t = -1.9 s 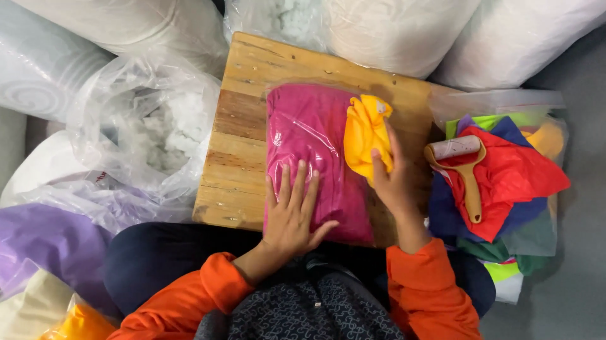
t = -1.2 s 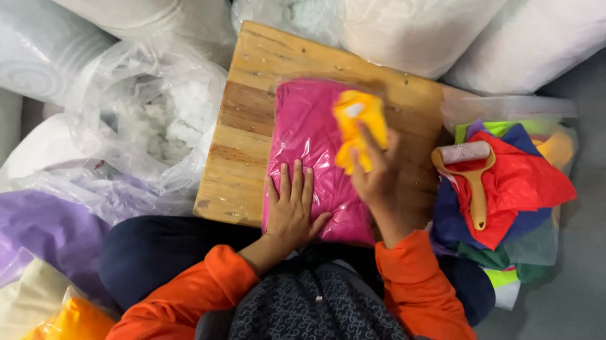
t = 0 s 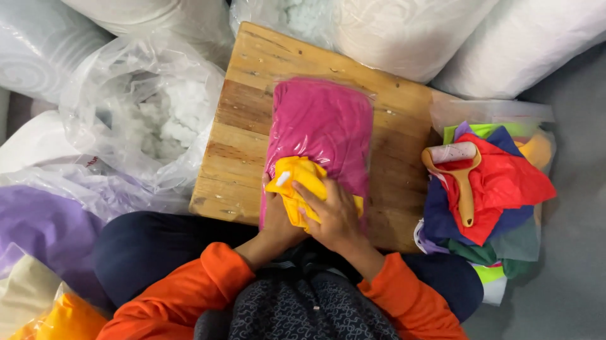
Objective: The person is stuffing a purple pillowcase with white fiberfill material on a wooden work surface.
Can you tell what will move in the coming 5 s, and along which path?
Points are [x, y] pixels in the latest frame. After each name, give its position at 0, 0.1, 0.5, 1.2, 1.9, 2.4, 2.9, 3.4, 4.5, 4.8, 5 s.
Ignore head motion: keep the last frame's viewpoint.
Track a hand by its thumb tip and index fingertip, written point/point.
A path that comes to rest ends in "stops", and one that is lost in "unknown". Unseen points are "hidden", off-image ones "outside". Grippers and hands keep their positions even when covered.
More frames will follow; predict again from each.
pink pillow in clear plastic bag: [318, 146] [318, 146] [320, 171] [345, 162] [343, 163] [352, 139] stops
yellow cloth: [301, 187] [314, 172] [381, 150] [404, 190] [369, 158] [373, 128] [314, 148] [294, 149] [361, 133] [339, 133] [400, 136]
left hand: [328, 213]/[312, 170] [325, 215]/[307, 173] [293, 132]/[271, 119] [258, 172]/[274, 151] [333, 224]/[323, 226] [333, 224]/[347, 211] [328, 210]/[301, 160] [324, 214]/[302, 170] [330, 216]/[301, 158] stops
right hand: [301, 209]/[294, 184] [314, 188]/[312, 164] [372, 142]/[380, 130] [413, 202]/[407, 173] [381, 166]/[399, 127] [378, 142]/[382, 118] [325, 160]/[318, 139] [293, 167]/[284, 144] [361, 152]/[372, 125] [347, 149]/[343, 129] [399, 148]/[411, 128]

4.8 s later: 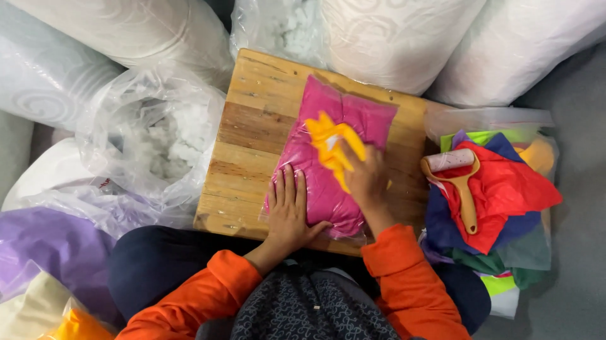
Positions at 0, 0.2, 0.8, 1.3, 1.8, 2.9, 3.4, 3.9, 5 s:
pink pillow in clear plastic bag: [320, 170] [320, 170] [319, 166] [100, 322] outside [48, 314] stops
yellow cloth: [336, 146] [397, 146] [404, 158] stops
purple pillowcase: hidden hidden hidden hidden hidden [429, 256] [429, 256] [429, 256] [485, 211]
pile of colored cloths with lint roller: [490, 196] [490, 196] [490, 196] [490, 196] [490, 196] [490, 196] [490, 196] [490, 196] [518, 185]
left hand: [331, 229]/[301, 172] [333, 228]/[300, 172] [309, 162]/[289, 136] outside outside unknown
right hand: [345, 161]/[339, 142] [397, 158]/[407, 138] [354, 182]/[372, 158] [221, 303]/[228, 235] outside [330, 245]/[320, 231] [412, 218]/[410, 204] [471, 218]/[481, 202] [494, 208]/[513, 192]

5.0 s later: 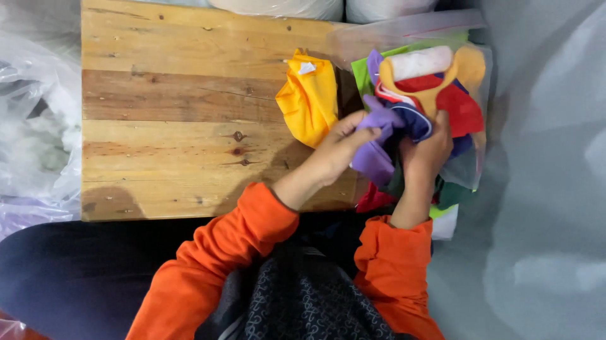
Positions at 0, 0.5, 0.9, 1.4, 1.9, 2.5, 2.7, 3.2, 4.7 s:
purple pillowcase: [377, 140] [240, 117] [235, 116] [249, 129] [227, 119] [225, 149] [131, 106] [36, 165] [197, 73]
pile of colored cloths with lint roller: [431, 104] [431, 129] stops
left hand: [379, 128]/[380, 127] [145, 81]/[153, 75] [180, 127]/[200, 119] [199, 148]/[194, 136] [152, 113]/[167, 109] [174, 158]/[182, 138] outside [97, 221]/[123, 229] [43, 68]/[82, 70]
right hand: [411, 135]/[427, 113] [393, 146]/[435, 116] [222, 185]/[234, 152] [188, 168]/[189, 175] [261, 121]/[247, 122] [239, 178]/[234, 133] [325, 113]/[311, 102] [218, 155]/[221, 145] [318, 56]/[316, 46]

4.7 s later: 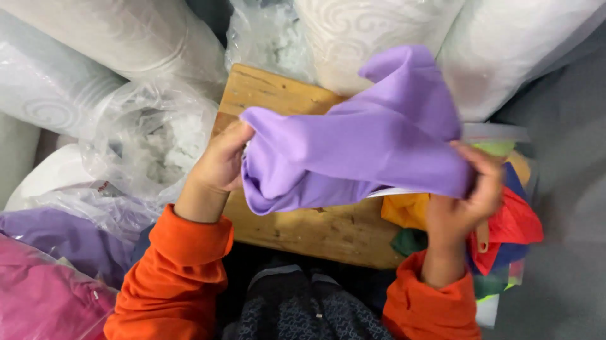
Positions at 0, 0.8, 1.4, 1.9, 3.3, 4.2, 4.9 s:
purple pillowcase: [360, 146] [270, 146] [295, 139] [313, 141] [311, 152] [324, 173] [323, 169]
left hand: [250, 119]/[271, 125] [211, 122]/[228, 107] [211, 117]/[228, 108] [252, 94]/[257, 108] [274, 173]/[272, 139] [295, 184]/[314, 140] [268, 137]/[260, 137]
right hand: [453, 156]/[456, 151] [354, 162]/[350, 166] [373, 155]/[365, 150] [381, 157]/[371, 143] [355, 176]/[363, 152] [371, 171]/[365, 166] [385, 170]/[385, 151]

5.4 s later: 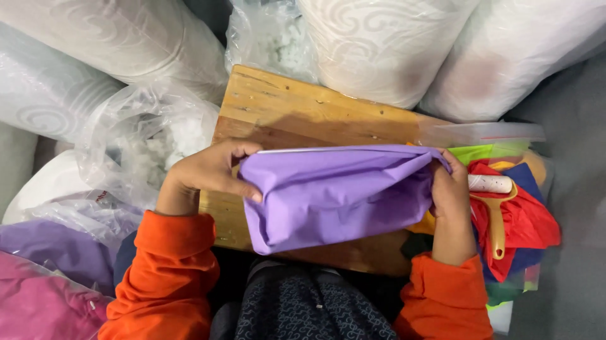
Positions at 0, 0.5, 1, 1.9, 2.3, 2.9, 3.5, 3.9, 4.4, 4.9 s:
purple pillowcase: [339, 196] [330, 178] [331, 172] [303, 156] [326, 162] [319, 159] [316, 160] [326, 159] [328, 173] [314, 161]
left hand: [263, 199]/[270, 175] [257, 128]/[261, 140] [271, 141]/[270, 112] [225, 111]/[231, 83] [254, 115]/[256, 98] [243, 118]/[253, 93] [226, 117]/[244, 91] [249, 123]/[245, 99] [285, 166]/[275, 118] [264, 133]/[256, 134]
right hand: [424, 157]/[417, 150] [400, 166]/[394, 152] [404, 156]/[395, 168] [383, 168]/[383, 169] [392, 160]/[387, 160] [390, 164]/[388, 155] [396, 161]/[390, 154] [402, 161]/[398, 135] [386, 165]/[388, 160] [361, 162]/[357, 158]

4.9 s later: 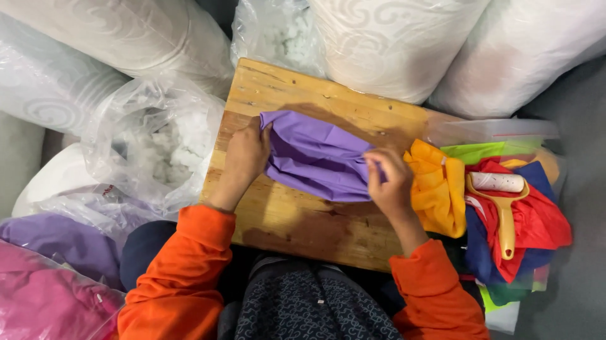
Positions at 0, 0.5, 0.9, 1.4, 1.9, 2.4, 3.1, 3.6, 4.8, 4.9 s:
purple pillowcase: [320, 157] [320, 174] [328, 177] [318, 169] [321, 174] [309, 169] [312, 165] [309, 169] stops
left hand: [270, 128]/[262, 128] [298, 148]/[299, 145] [297, 188]/[293, 143] [280, 148]/[253, 117] [283, 159]/[288, 131] [250, 128]/[255, 125] [293, 157]/[294, 149] [183, 143]/[177, 132] [142, 122]/[151, 129] [135, 114]/[145, 122]
right hand: [368, 159]/[364, 153] [335, 202]/[343, 162] [336, 211]/[351, 168] [330, 192]/[321, 174] [281, 178]/[282, 173] [336, 203]/[331, 164] [317, 199]/[325, 149] [170, 161]/[159, 137] [164, 150]/[150, 130] [161, 150]/[143, 126]

